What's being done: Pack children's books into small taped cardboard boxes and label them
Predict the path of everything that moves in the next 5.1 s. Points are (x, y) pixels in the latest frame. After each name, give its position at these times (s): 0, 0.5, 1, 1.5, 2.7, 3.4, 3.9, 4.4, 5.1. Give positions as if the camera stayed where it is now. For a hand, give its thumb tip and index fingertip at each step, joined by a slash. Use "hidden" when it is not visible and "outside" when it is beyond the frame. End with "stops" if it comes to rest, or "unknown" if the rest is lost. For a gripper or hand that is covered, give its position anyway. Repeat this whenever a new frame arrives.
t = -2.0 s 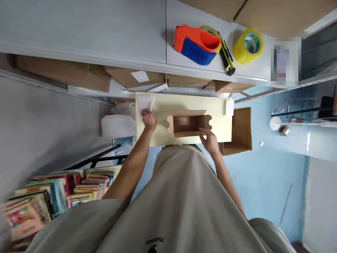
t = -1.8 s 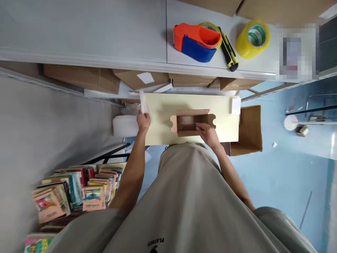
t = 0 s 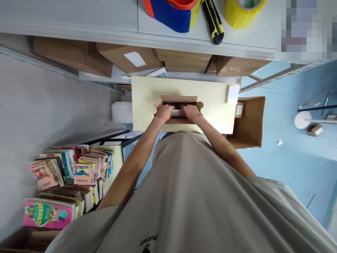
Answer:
orange and blue tape dispenser: (171, 11) (171, 11) (171, 11) (171, 11) (171, 11) (171, 11) (171, 4) (171, 90) (157, 122)
left hand: (170, 114)/(175, 111) (152, 112)/(152, 107) (166, 116)/(171, 109) (170, 118)/(171, 112) (166, 114)/(170, 109) (164, 112)/(168, 110) (156, 26)/(164, 5) (161, 109)/(162, 108) (138, 112)/(144, 115)
right hand: (186, 110)/(183, 109) (208, 113)/(205, 108) (194, 115)/(190, 108) (193, 119)/(191, 111) (193, 114)/(191, 110) (194, 112)/(190, 109) (165, 12)/outside (161, 104)/(170, 99) (157, 133)/(164, 127)

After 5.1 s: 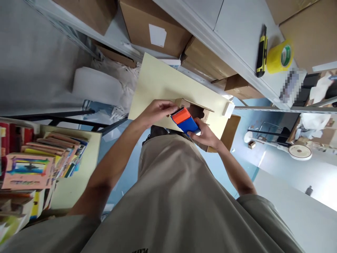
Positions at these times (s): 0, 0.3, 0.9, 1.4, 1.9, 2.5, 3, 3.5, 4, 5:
small brown cardboard box: (195, 112) (195, 112) (195, 112) (195, 112) (182, 107) (184, 109) (188, 112) (195, 113) (200, 114) (199, 114)
orange and blue tape dispenser: (185, 121) (185, 124) (204, 118) (197, 113) (197, 114) (197, 114) (198, 113) (217, 115) (226, 121) (215, 122)
left hand: (180, 108)/(176, 111) (175, 110)/(174, 112) (177, 103)/(174, 108) (179, 102)/(176, 107) (181, 104)/(179, 103) (192, 122)/(186, 103) (190, 116)/(192, 105) (189, 116)/(189, 109) (187, 116)/(186, 108) (185, 116)/(181, 107)
right hand: (186, 133)/(192, 128) (185, 135)/(190, 128) (196, 118)/(211, 124) (186, 112)/(200, 119) (186, 113)/(199, 119) (186, 114)/(198, 119) (186, 113)/(199, 114) (209, 116)/(221, 119) (227, 123)/(232, 125) (221, 124)/(221, 123)

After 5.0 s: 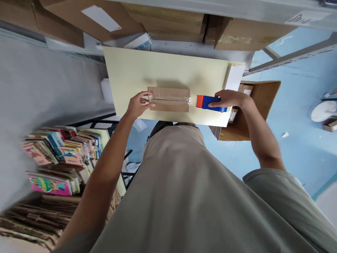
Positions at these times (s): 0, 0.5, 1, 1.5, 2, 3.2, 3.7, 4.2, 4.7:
small brown cardboard box: (169, 99) (169, 99) (169, 99) (166, 94) (160, 90) stops
orange and blue tape dispenser: (212, 103) (199, 103) (199, 94) (194, 93) hidden outside (229, 95) (183, 130) (175, 146)
left hand: (156, 104)/(151, 95) (153, 96)/(149, 94) (155, 98)/(154, 100) (151, 93)/(149, 99) (143, 103)/(144, 93) outside (193, 99)/(192, 96) (168, 137)/(170, 128) (158, 153)/(162, 147)
right hand: (206, 107)/(214, 104) (196, 107)/(203, 104) (198, 95)/(199, 101) (192, 92)/(193, 101) unknown

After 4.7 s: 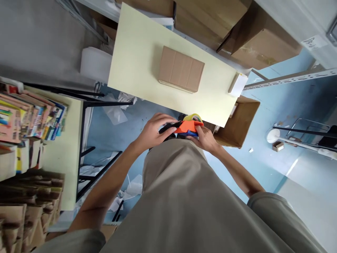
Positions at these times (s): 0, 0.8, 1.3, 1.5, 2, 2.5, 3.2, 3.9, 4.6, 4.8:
small brown cardboard box: (181, 70) (181, 70) (181, 70) (181, 70) (181, 70) (183, 67) (186, 62) (180, 66) (175, 61) (174, 63)
orange and blue tape dispenser: (189, 126) (200, 123) (207, 101) (206, 99) (203, 101) (197, 103) (200, 109) (175, 95) (194, 97) (186, 90)
left hand: (176, 127)/(178, 123) (176, 110)/(173, 111) (181, 92)/(181, 93) (181, 91)/(181, 91) (177, 87)/(173, 85) unknown
right hand: (187, 137)/(191, 129) (201, 131)/(206, 125) (207, 107)/(212, 105) (207, 105)/(212, 103) (204, 105)/(207, 104) (202, 105)/(204, 102) (207, 111)/(208, 106) (188, 94)/(183, 91) (200, 97)/(202, 93) (196, 91)/(196, 87)

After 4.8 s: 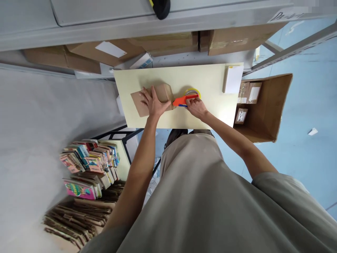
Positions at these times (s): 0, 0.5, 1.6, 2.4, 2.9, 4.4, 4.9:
small brown cardboard box: (153, 100) (152, 103) (89, 126) (89, 126) (150, 105) (193, 109) (193, 106)
orange and blue tape dispenser: (186, 99) (188, 99) (156, 83) outside outside stops
left hand: (170, 104)/(152, 85) (170, 108)/(157, 89) (138, 101)/(143, 89) (130, 81)/(121, 63) (146, 111)/(145, 111) (179, 106)/(179, 109) (176, 101)/(182, 101)
right hand: (186, 106)/(187, 100) (189, 107)/(189, 99) (152, 96)/(160, 92) outside (178, 121)/(178, 119) (209, 101)/(208, 106) unknown

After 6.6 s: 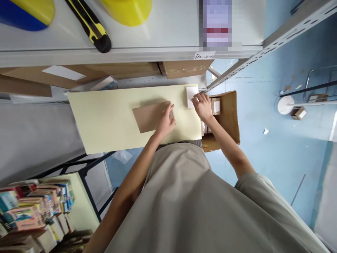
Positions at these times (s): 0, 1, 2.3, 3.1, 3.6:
white adhesive label: (192, 97) (192, 129) (179, 131) (165, 138) (158, 136)
left hand: (174, 119)/(174, 104) (190, 118)/(192, 107) (166, 142)/(166, 140) (153, 145)/(155, 144) (143, 149)/(146, 147)
right hand: (194, 101)/(190, 100) (199, 129)/(197, 132) (182, 118)/(183, 112) (163, 124)/(165, 119) (157, 121)/(160, 114)

